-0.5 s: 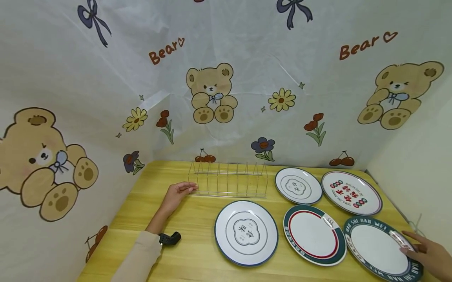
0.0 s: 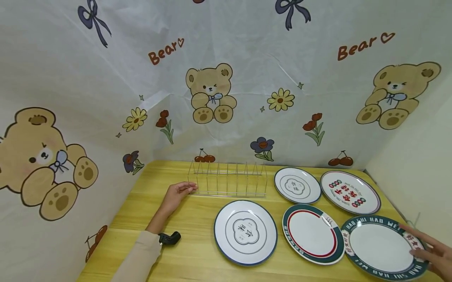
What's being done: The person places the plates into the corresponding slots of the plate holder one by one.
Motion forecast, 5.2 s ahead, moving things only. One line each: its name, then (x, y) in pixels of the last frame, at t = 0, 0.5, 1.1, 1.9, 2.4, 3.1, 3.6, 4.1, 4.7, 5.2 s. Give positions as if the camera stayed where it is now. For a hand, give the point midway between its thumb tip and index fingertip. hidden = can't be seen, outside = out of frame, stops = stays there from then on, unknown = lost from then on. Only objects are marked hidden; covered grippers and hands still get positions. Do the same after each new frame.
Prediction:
plate with green lettered rim: hidden (383, 224) (336, 195) (254, 171) (227, 163) (206, 168) stops

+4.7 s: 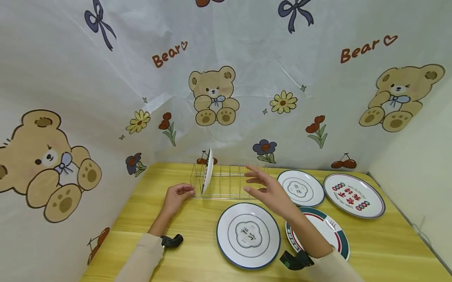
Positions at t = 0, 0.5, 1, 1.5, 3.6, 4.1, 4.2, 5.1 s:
white plate with red characters: (354, 195) (354, 195) (354, 195) (354, 195) hidden (366, 191) (367, 190) (342, 171)
right hand: (247, 177) (289, 172) (322, 167) (370, 169) unknown

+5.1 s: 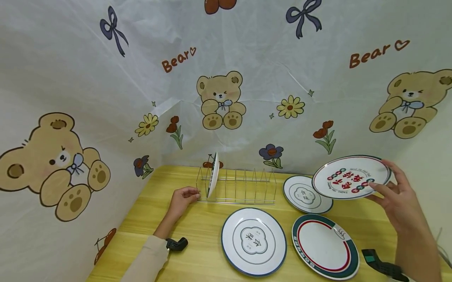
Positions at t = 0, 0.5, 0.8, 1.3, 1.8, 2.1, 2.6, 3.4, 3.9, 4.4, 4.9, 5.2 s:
white plate with red characters: (351, 177) (321, 177) (303, 179) (270, 176) (245, 166) (235, 165) (226, 167) (223, 174) stops
right hand: (382, 172) (348, 171) (328, 172) (287, 163) (255, 154) (241, 152) (230, 152) (221, 160) (225, 159) (245, 167) (283, 190) (307, 206)

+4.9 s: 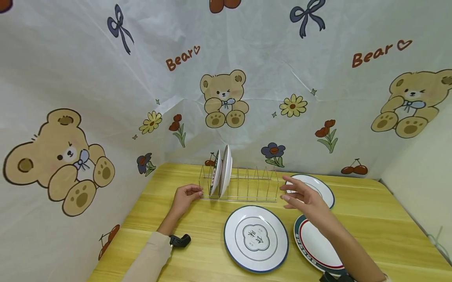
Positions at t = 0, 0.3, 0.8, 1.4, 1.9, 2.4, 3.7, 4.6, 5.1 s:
plate with green rim and red ring: (326, 244) (326, 244) (326, 244) (326, 244) (326, 245) (326, 245) (308, 204) (272, 176) (257, 170)
right hand: (286, 187) (309, 203) (349, 217) (360, 232) (351, 240) (350, 236) (332, 197) (289, 168) (269, 160)

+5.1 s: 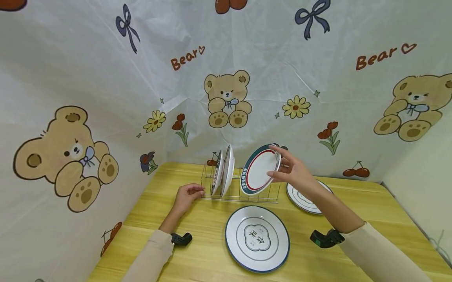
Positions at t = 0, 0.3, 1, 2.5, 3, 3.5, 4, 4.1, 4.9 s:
plate with green rim and red ring: (261, 170) (252, 168) (241, 168) (237, 174) stops
right hand: (272, 161) (261, 159) (245, 157) (239, 166) (252, 172) (278, 171) (306, 168) (312, 168) (337, 177)

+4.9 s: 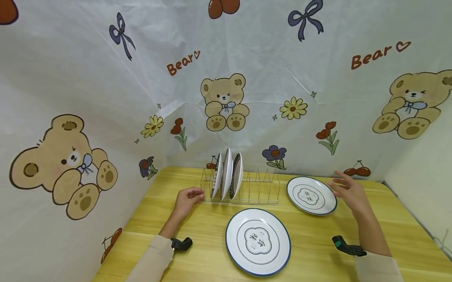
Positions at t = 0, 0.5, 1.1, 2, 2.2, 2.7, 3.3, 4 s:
right hand: (336, 177) (339, 185) (341, 189) (334, 198) (330, 197) (329, 189) (329, 182) (331, 175)

